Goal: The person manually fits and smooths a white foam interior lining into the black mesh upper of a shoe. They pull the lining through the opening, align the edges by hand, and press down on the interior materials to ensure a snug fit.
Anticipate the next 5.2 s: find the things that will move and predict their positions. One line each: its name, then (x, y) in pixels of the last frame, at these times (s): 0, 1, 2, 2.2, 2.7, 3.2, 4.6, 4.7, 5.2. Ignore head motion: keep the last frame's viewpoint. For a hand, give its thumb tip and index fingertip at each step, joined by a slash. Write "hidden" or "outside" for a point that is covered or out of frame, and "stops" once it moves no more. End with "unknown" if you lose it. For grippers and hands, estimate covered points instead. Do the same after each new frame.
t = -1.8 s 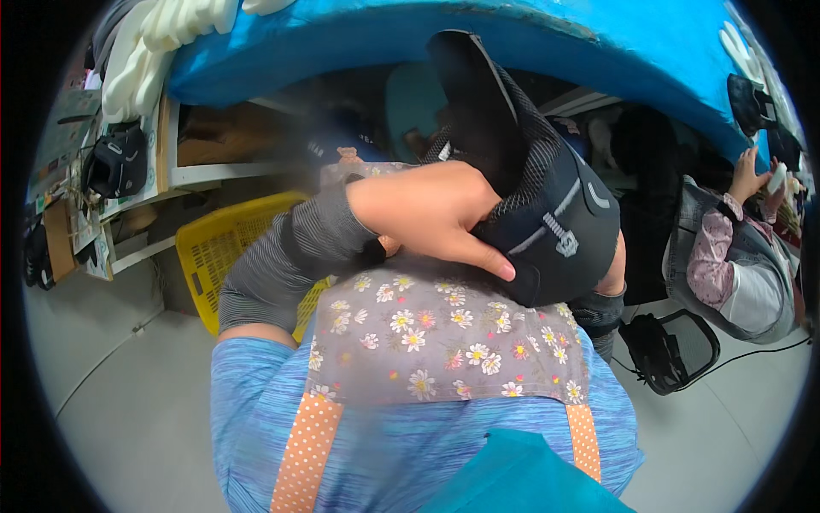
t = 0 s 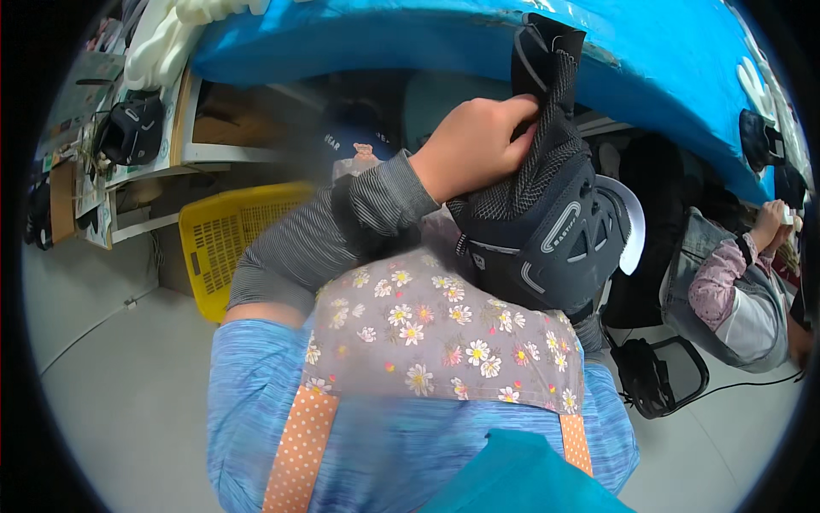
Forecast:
black mesh shoe upper with white edging: (545, 212) (557, 229) (577, 235) (573, 241) (562, 245) (572, 185) (563, 202) (556, 204) (541, 216)
left hand: (533, 127)/(531, 110) (536, 162)/(530, 141) (517, 280)/(534, 233) (518, 284)/(540, 248) (510, 284)/(538, 244) (498, 185)/(527, 155) (544, 211)/(533, 153) (533, 200)/(522, 155) (516, 199)/(532, 166)

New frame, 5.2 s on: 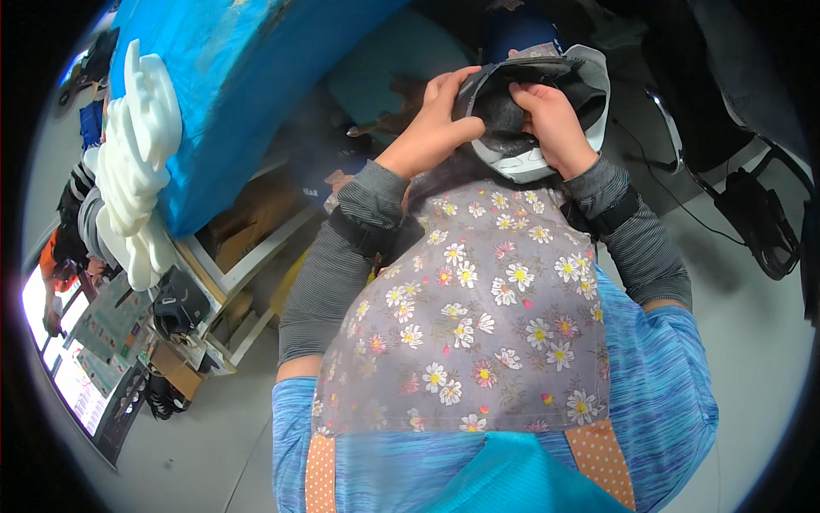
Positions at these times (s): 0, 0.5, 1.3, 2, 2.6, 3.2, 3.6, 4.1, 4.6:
black mesh shoe upper with white edging: (528, 115) (533, 97) (544, 98) (541, 98) (524, 93) (524, 111) (492, 166) (491, 178) (496, 171)
left hand: (479, 124)/(476, 72) (477, 83)/(460, 65) (473, 79)/(473, 67) (503, 102)/(484, 73) (475, 88)/(470, 69) (478, 95)/(456, 55) (425, 163)/(429, 89) (411, 190)/(427, 117) (404, 198)/(427, 129)
right hand: (509, 84)/(501, 98) (490, 105)/(490, 108) (485, 106)/(504, 121) (491, 132)/(492, 122) (491, 134)/(487, 121) (484, 138)/(458, 117) (502, 136)/(476, 118) (463, 191)/(462, 179) (454, 222)/(458, 213)

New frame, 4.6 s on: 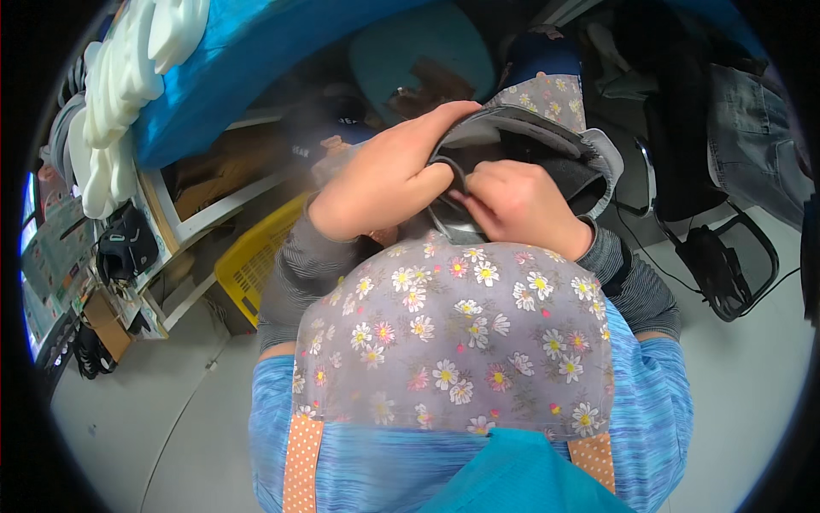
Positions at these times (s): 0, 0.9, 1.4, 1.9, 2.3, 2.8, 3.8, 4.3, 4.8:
black mesh shoe upper with white edging: (525, 167) (509, 174) (508, 172) (503, 175) (498, 174) (495, 171) (498, 164) (491, 160) (507, 146)
left hand: (435, 168)/(471, 112) (451, 154)/(468, 119) (451, 149)/(485, 114) (453, 145)/(472, 118) (455, 151)/(474, 126) (457, 134)/(469, 111) (445, 130)/(476, 108) (492, 116)/(474, 93) (473, 116)/(467, 95)
right hand: (468, 206)/(476, 198) (476, 158)/(493, 158) (488, 159)/(505, 165) (497, 151)/(518, 154) (498, 154)/(509, 154) (495, 173)/(511, 159) (551, 134)/(564, 133) (535, 124)/(555, 113) (569, 94)/(593, 115)

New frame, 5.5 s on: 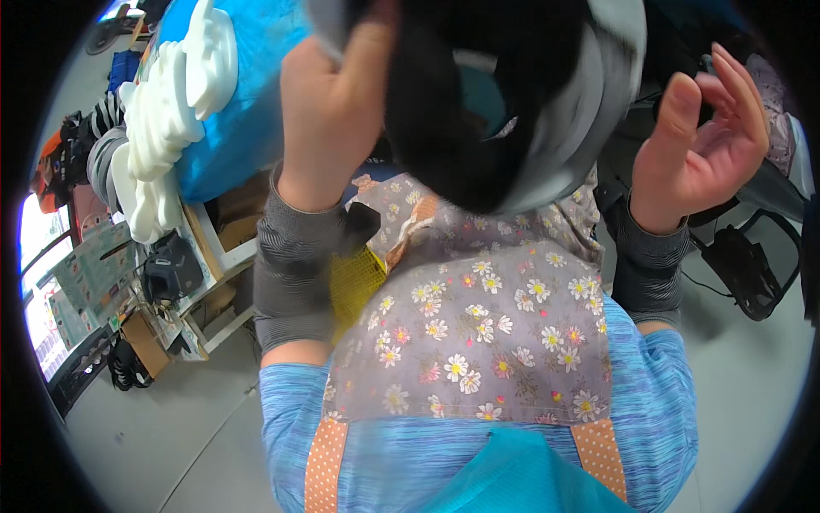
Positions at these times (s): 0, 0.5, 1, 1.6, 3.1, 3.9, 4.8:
black mesh shoe upper with white edging: (500, 90) (501, 60) (513, 161) (517, 186) (522, 192) stops
left hand: (488, 92)/(464, 91) (520, 213)/(532, 198) (550, 180)/(544, 178) (543, 178)/(543, 173) (552, 168)/(533, 166) (535, 176)/(518, 166) (541, 155)/(536, 136)
right hand: (638, 75)/(695, 65) (629, 82)/(635, 30) (610, 166)/(598, 124) (599, 181)/(586, 151) (569, 170)/(569, 157) (571, 156)/(572, 148) (574, 158)/(566, 142)

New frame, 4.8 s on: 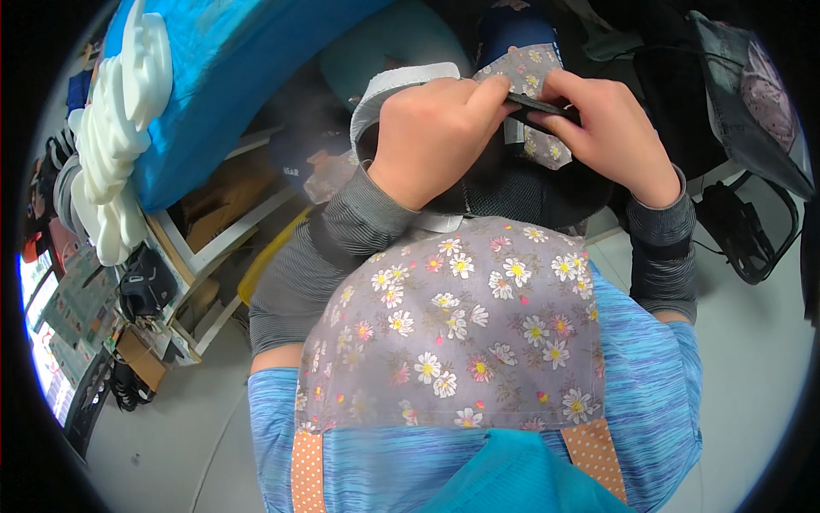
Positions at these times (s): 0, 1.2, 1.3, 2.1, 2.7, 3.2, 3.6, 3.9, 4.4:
black mesh shoe upper with white edging: (487, 156) (488, 145) (488, 145) (486, 145) (490, 136) (486, 95) (564, 42) (458, 19) (473, 14)
left hand: (506, 112)/(499, 91) (446, 107)/(428, 99) (441, 99)/(422, 93) (459, 94)/(437, 87) (433, 72)/(417, 53) (367, 27)/outside (308, 34)/outside (421, 64)/outside (401, 89)/outside
right hand: (546, 112)/(535, 95) (535, 102)/(520, 79) (536, 102)/(522, 79) (525, 87)/(522, 86) (529, 91)/(528, 82) (546, 54)/(543, 37) outside (415, 11)/outside outside

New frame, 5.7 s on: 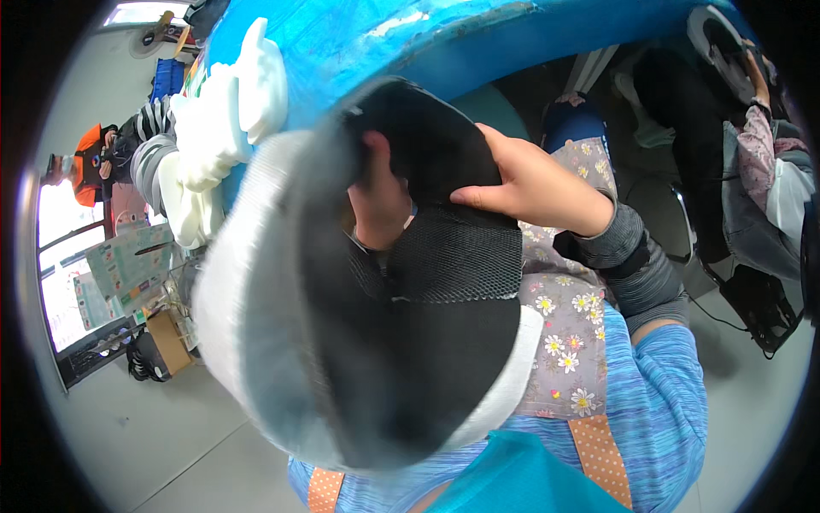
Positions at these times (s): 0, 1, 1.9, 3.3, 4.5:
black mesh shoe upper with white edging: (378, 276) (358, 238) (528, 170) (538, 238) (559, 249)
left hand: (377, 150)/(371, 123) (379, 139)/(397, 122) (469, 142)/(464, 124) (493, 230)/(462, 209) (519, 246)/(485, 228)
right hand: (457, 199)/(455, 142) (439, 172)/(446, 110) (446, 126)/(457, 2) (486, 160)/(495, 136) (501, 151)/(513, 155)

